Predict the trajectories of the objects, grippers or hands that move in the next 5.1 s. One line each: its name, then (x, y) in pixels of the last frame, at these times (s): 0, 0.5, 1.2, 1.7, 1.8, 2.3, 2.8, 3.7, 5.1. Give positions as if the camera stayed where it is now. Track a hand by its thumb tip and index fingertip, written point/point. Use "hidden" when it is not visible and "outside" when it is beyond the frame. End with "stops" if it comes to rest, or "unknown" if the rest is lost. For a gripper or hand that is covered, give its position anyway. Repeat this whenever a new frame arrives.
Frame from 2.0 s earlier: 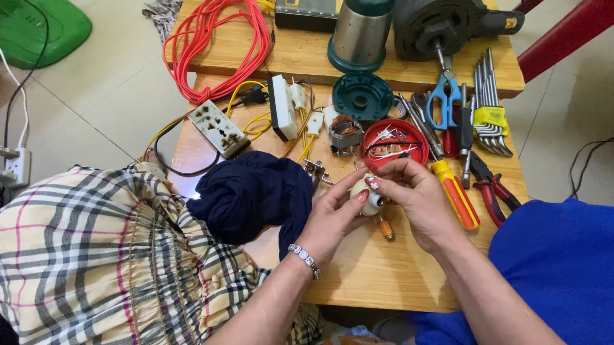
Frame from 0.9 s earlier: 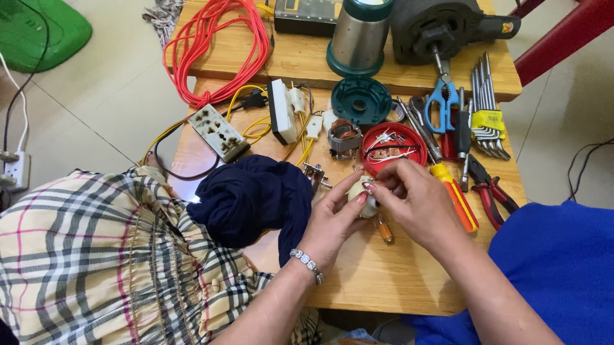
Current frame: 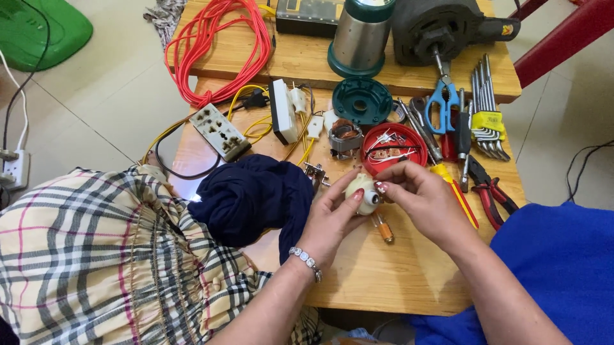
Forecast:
left hand: (362, 191)/(357, 168) (340, 180)/(340, 165) (335, 178)/(343, 171) (341, 178)/(346, 168) (347, 181)/(349, 168) (355, 185)/(354, 168) stops
right hand: (386, 189)/(381, 177) (396, 189)/(393, 179) (377, 191)/(372, 185) (389, 175)/(387, 170) (387, 174)/(383, 170) (377, 181)/(372, 174) stops

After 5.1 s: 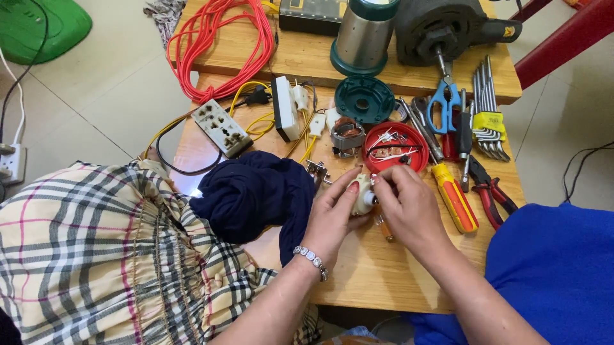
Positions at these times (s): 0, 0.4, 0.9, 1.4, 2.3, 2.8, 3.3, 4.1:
cream plastic motor end cap: (363, 195) (356, 196) (329, 195) (311, 186) (327, 173) (362, 197) (362, 193) (361, 192)
small orange tester screwdriver: (381, 220) (381, 220) (376, 205) (367, 174) (393, 206) stops
left hand: (355, 184)/(359, 167) (345, 180)/(348, 169) (322, 178)/(323, 172) (283, 167)/(305, 160) (311, 157)/(314, 148) (345, 180)/(348, 176) (357, 180)/(352, 172) (363, 190)/(360, 173)
right hand: (374, 182)/(375, 183) (396, 181)/(396, 176) (369, 201)/(367, 190) (345, 210)/(340, 201) (411, 188)/(411, 178) (406, 184)/(404, 180) (408, 183)/(408, 180) (380, 190)/(378, 184)

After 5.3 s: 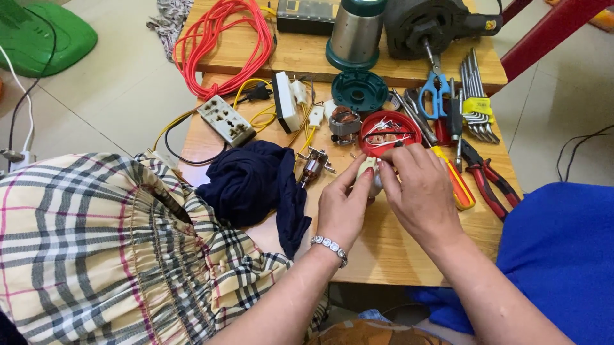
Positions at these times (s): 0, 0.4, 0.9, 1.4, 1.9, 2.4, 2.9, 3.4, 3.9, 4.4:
cream plastic motor end cap: (369, 177) (375, 174) (378, 174) (379, 174) (381, 174) (382, 175) (380, 175) (381, 175) (379, 176) (364, 187)
left hand: (368, 173)/(365, 157) (376, 172)/(369, 150) (381, 171)/(371, 148) (387, 174)/(374, 151) (388, 180)/(377, 155) (389, 180)/(380, 155) (385, 176)/(374, 152) (386, 180)/(377, 154) (381, 174)/(372, 154) (352, 173)/(352, 172)
right hand: (381, 163)/(383, 159) (390, 159)/(387, 156) (397, 156)/(392, 152) (393, 160)/(395, 159) (395, 159)/(398, 161) (392, 162)/(400, 167) (393, 165)/(392, 165) (396, 165)/(394, 163) (398, 161)/(394, 158) (402, 175)/(396, 168)

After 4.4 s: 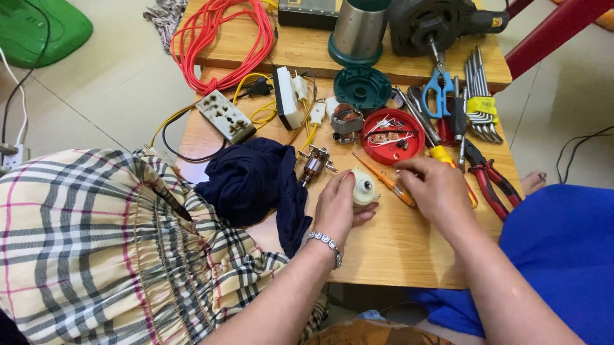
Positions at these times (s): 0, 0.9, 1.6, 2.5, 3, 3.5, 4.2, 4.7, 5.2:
cream plastic motor end cap: (363, 187) (363, 182) (366, 176) stops
left hand: (350, 173)/(350, 172) (354, 169)/(354, 165) (365, 166)/(362, 154) (372, 168)/(366, 150) (375, 169)/(369, 150) (377, 172)/(372, 150) (376, 174)/(373, 152) (377, 174)/(378, 156) (372, 170)/(377, 155)
right hand: (401, 176)/(395, 168) (395, 162)/(392, 152) (389, 154)/(385, 144) (382, 164)/(388, 150) (383, 162)/(387, 153) (389, 164)/(402, 141) (390, 167)/(393, 140) (391, 168)/(391, 141) (389, 177)/(387, 142)

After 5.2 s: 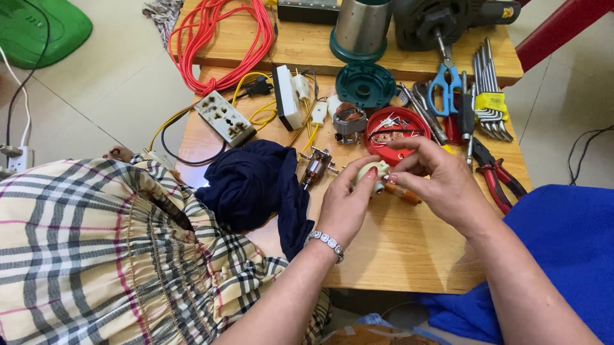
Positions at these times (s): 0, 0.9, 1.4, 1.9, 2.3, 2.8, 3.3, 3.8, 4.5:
cream plastic motor end cap: (372, 177) (373, 176) (376, 177) (380, 190) (364, 190) (358, 193) (369, 174) (369, 169) (370, 168)
small orange tester screwdriver: (397, 191) (397, 191) (397, 191) (397, 191) (397, 191) (381, 185) (395, 200) stops
left hand: (373, 174)/(380, 157) (376, 177)/(383, 157) (381, 178)/(384, 158) (377, 178)/(374, 163) (354, 174)/(354, 164) (378, 190)/(353, 173) (380, 193)/(349, 156) (380, 180)/(351, 150) (382, 180)/(348, 138)
right hand: (392, 181)/(390, 144) (396, 177)/(398, 145) (395, 170)/(399, 159) (385, 167)/(386, 169) (397, 165)/(395, 164) (387, 177)/(383, 168) (389, 174)/(393, 171) (393, 163)/(394, 152) (389, 166)/(389, 160)

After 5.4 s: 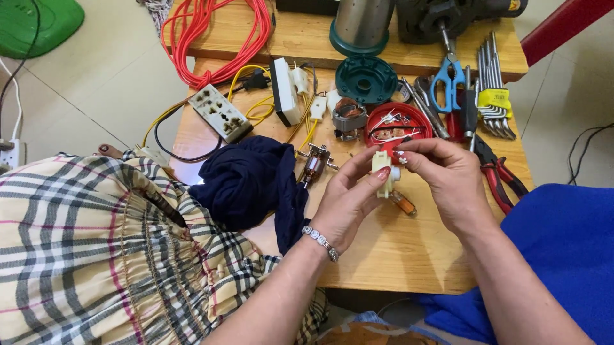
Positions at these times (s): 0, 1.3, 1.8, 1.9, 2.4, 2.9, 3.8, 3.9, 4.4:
left hand: (389, 171)/(379, 145) (388, 175)/(375, 147) (388, 173)/(376, 147) (387, 175)/(375, 148) (385, 175)/(375, 152) (387, 175)/(378, 152) (392, 181)/(379, 154) (395, 184)/(383, 154) (395, 193)/(383, 153)
right hand: (397, 155)/(400, 144) (394, 163)/(394, 154) (397, 158)/(391, 151) (397, 157)/(391, 153) (392, 157)/(392, 155) (396, 155)/(396, 154) (395, 152)/(401, 160) (398, 154)/(403, 163) (402, 156)/(404, 183)

